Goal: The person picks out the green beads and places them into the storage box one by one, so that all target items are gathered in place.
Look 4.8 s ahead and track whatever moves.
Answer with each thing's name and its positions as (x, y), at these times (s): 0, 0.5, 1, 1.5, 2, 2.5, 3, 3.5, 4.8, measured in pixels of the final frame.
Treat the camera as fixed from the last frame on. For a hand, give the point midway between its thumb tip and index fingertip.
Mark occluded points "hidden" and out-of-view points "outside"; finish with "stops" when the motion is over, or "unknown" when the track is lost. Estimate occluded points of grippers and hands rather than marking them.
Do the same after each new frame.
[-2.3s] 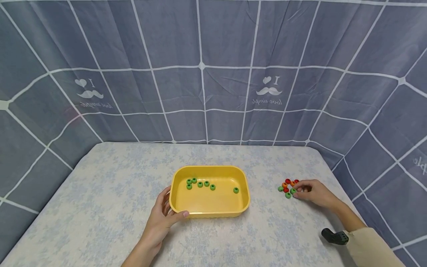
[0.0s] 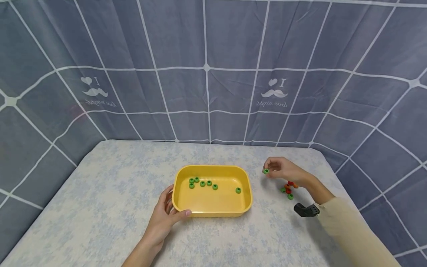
green bead: (266, 171) (248, 170) (229, 169) (215, 172) (204, 172) (202, 189) stops
right hand: (264, 174) (246, 173) (227, 172) (213, 175) (202, 175) (201, 175) (212, 171) (227, 167) (277, 178)

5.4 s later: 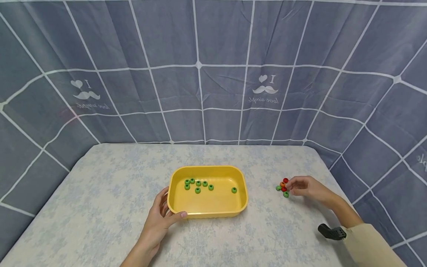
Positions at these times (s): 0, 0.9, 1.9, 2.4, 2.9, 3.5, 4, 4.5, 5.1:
green bead: (286, 194) (286, 194) (279, 185) (265, 177) (253, 169) (234, 165) (217, 164) (229, 182) (229, 182)
right hand: (286, 191) (283, 197) (277, 190) (263, 180) (250, 173) (231, 170) (215, 169) (207, 169) (219, 169)

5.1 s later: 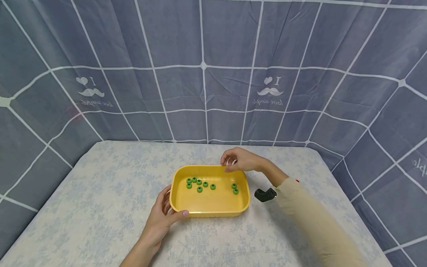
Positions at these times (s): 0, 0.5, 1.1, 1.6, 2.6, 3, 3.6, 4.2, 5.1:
green bead: (279, 189) (279, 189) (279, 189) (279, 189) (279, 183) (278, 176) (266, 168) (249, 166) (226, 169)
right hand: (221, 169) (238, 170) (262, 173) (276, 179) (277, 186) (275, 178) (264, 170) (246, 170) (223, 172)

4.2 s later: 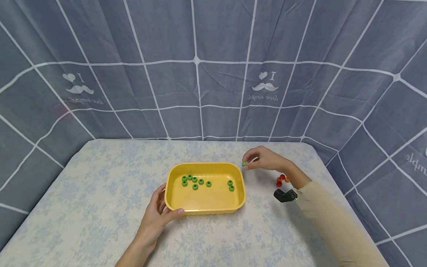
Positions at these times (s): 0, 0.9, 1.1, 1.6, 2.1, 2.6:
green bead: (244, 164) (221, 167) (216, 167) (201, 170) (185, 183) (185, 183)
right hand: (242, 167) (218, 170) (213, 171) (198, 173) (189, 172) (195, 171)

